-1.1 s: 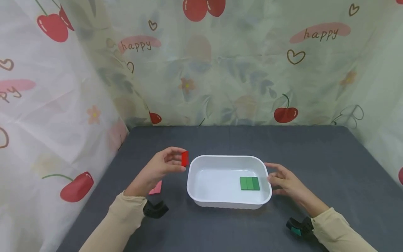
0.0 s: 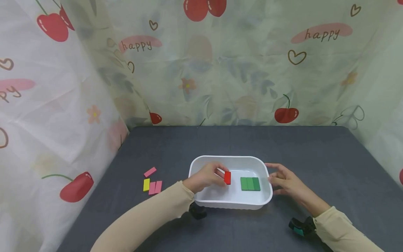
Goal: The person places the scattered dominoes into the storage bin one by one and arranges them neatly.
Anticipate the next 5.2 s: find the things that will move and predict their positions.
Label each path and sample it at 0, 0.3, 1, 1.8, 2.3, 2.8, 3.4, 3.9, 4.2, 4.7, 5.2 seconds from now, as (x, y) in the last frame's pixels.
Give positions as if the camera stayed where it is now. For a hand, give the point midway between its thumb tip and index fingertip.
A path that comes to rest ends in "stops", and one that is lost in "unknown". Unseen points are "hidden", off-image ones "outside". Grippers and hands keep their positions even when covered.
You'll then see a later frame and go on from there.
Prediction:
red domino: (228, 178) (227, 178) (226, 182) (227, 183) (227, 183) (227, 183) (235, 183) (238, 183) stops
left hand: (226, 177) (225, 178) (226, 182) (226, 182) (226, 182) (224, 182) (231, 183) (234, 184) (232, 181) (193, 145) (150, 155)

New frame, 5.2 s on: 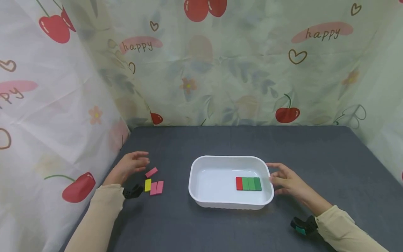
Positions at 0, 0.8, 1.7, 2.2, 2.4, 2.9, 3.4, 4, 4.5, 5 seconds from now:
pink domino: (151, 172) (155, 170) (162, 168) (162, 168) (162, 168) (165, 158) (196, 152) (227, 175) (225, 182) (223, 182)
left hand: (151, 156) (151, 167) (158, 167) (163, 166) (164, 167) (167, 158) (197, 152) (226, 174) (224, 180) (222, 183)

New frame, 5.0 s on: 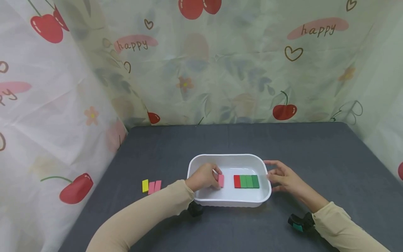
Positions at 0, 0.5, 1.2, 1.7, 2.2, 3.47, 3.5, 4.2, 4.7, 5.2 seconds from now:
pink domino: (221, 181) (221, 182) (222, 181) (222, 182) (227, 181) (232, 181) stops
left hand: (220, 181) (220, 181) (219, 179) (218, 181) (224, 181) (227, 180) (227, 180) (203, 152) (151, 154) (148, 175)

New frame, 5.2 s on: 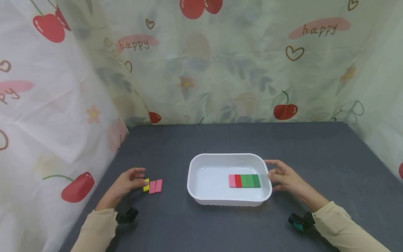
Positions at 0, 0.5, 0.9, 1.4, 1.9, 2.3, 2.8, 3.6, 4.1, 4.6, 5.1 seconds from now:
yellow domino: (146, 185) (146, 185) (146, 184) (146, 174) (178, 165) (208, 173) (220, 179) stops
left hand: (149, 174) (148, 181) (149, 184) (150, 173) (180, 164) (208, 171) (221, 176) (219, 180) stops

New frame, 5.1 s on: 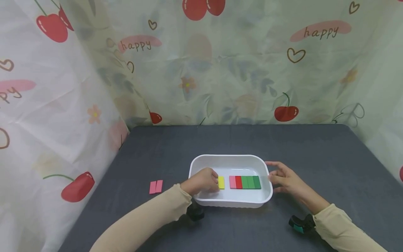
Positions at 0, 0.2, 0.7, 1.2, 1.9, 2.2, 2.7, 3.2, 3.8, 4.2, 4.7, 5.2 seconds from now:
pink domino: (153, 188) (153, 188) (153, 188) (153, 188) (153, 188) (153, 188) (153, 188) (153, 187) (151, 184) (160, 166) (194, 163) (219, 176)
left hand: (218, 183) (220, 183) (222, 182) (222, 180) (183, 151) (161, 159) (153, 181) (156, 186) (154, 183) (162, 166) (195, 163) (219, 174)

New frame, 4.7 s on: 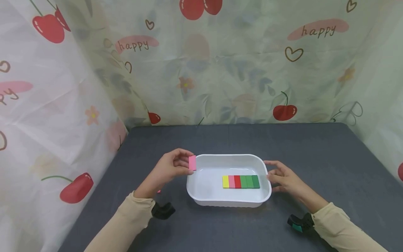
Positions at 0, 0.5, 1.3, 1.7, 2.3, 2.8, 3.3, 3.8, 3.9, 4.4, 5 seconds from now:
pink domino: (192, 163) (217, 175) (219, 182) stops
left hand: (193, 163) (218, 174) (219, 180) (218, 181) (218, 181) (219, 180) (219, 180) (219, 179) (218, 177) (190, 146) (156, 167)

